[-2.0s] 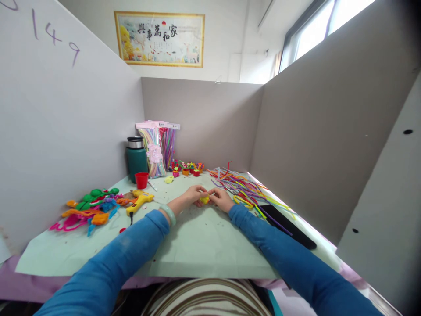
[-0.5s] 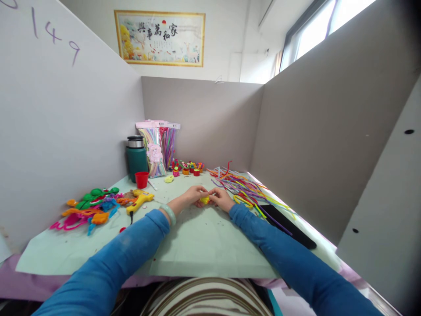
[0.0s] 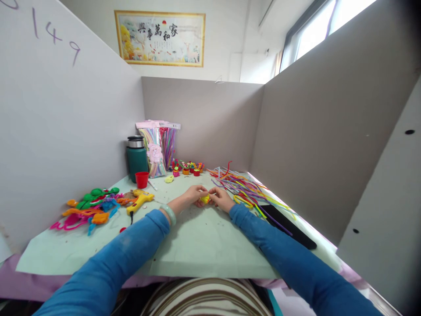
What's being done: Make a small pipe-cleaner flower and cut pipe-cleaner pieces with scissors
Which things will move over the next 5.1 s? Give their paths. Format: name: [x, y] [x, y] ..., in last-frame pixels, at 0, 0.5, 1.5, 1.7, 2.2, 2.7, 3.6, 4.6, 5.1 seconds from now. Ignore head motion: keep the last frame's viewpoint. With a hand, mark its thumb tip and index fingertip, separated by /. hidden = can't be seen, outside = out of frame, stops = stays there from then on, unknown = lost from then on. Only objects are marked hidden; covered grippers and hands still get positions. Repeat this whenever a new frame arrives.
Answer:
yellow pipe-cleaner flower: [205, 199] [204, 200] [207, 196] [207, 195] [207, 195] [207, 195] [206, 195] [206, 194] [208, 191]

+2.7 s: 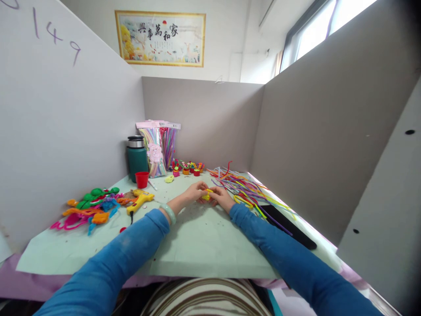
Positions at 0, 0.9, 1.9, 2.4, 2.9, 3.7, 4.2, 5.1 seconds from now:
left hand: [212, 192]/[207, 189] [212, 193]/[209, 191] [211, 191]/[206, 189] [212, 189]/[209, 188] [210, 189]/[209, 186] [212, 191]/[209, 186] [212, 187]/[208, 185] [171, 157]/[168, 159]
right hand: [207, 193]/[208, 192] [209, 192]/[210, 191] [206, 192]/[207, 191] [207, 189]/[209, 189] [206, 192]/[206, 186] [208, 190]/[207, 186] [210, 190]/[208, 187] [203, 191]/[200, 187]

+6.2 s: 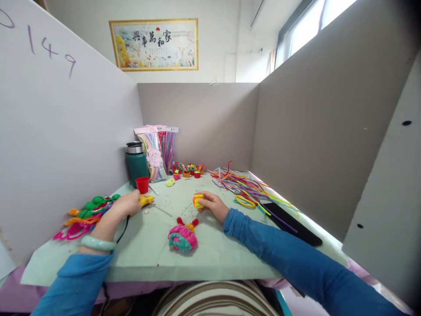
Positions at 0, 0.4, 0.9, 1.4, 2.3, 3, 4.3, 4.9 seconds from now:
yellow pipe-cleaner flower: [198, 201] [202, 199] [211, 195] [211, 194] [210, 196] [209, 195] stops
yellow hot glue gun: [144, 201] [154, 172] [187, 187] [189, 191] hidden [189, 192] hidden [140, 211]
left hand: [145, 206]/[141, 201] [155, 188]/[157, 179] [197, 200]/[190, 200] [198, 202]/[188, 206] unknown
right hand: [199, 201]/[195, 196] [201, 199]/[201, 196] [210, 195]/[210, 194] [210, 194]/[209, 190] [209, 193]/[209, 193] [208, 193]/[208, 192] [207, 194]/[207, 194] [205, 194]/[205, 192]

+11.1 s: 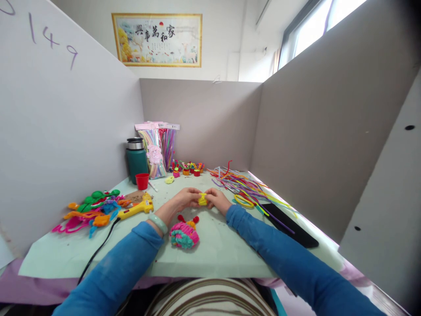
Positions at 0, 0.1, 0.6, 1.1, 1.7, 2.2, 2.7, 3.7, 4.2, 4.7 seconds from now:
yellow pipe-cleaner flower: [203, 199] [202, 199] [199, 197] [200, 196] [198, 194] [198, 194] [198, 193] [196, 190] stops
scissors: hidden hidden hidden hidden [236, 171] [233, 177] [215, 186] stops
left hand: [205, 197]/[202, 195] [204, 196]/[201, 194] [201, 194]/[198, 191] stops
right hand: [204, 198]/[205, 196] [204, 197]/[205, 195] [233, 192]/[231, 190] [232, 193]/[229, 189] [234, 175]/[231, 169] [227, 183]/[224, 180] [219, 189]/[219, 188] stops

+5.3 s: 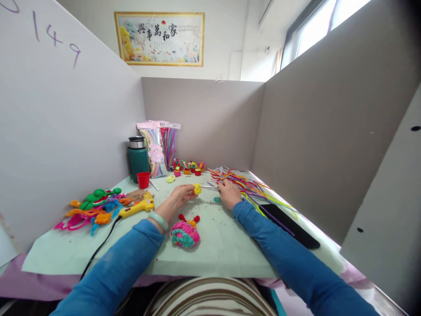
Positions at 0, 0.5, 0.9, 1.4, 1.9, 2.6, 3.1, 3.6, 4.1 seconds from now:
yellow pipe-cleaner flower: [197, 189] [197, 189] [197, 189] [198, 189] [198, 189] [198, 190] [198, 193] [199, 196] [199, 198]
scissors: [214, 187] [213, 190] [214, 189] [214, 189] [216, 189] [214, 192] [210, 192] [209, 192] [207, 193]
left hand: [197, 187]/[195, 186] [197, 187]/[195, 185] [197, 187]/[193, 185] [197, 187]/[193, 185] [198, 187]/[194, 186] [197, 188]/[194, 187] [198, 196]/[197, 192] [200, 199]/[202, 194] [198, 197]/[200, 193]
right hand: [219, 189]/[219, 188] [217, 191]/[217, 191] [219, 190]/[218, 190] [220, 189]/[219, 190] [220, 188]/[219, 189] [214, 193]/[220, 187] [210, 197]/[208, 194] [211, 194]/[209, 194] [208, 196]/[205, 195]

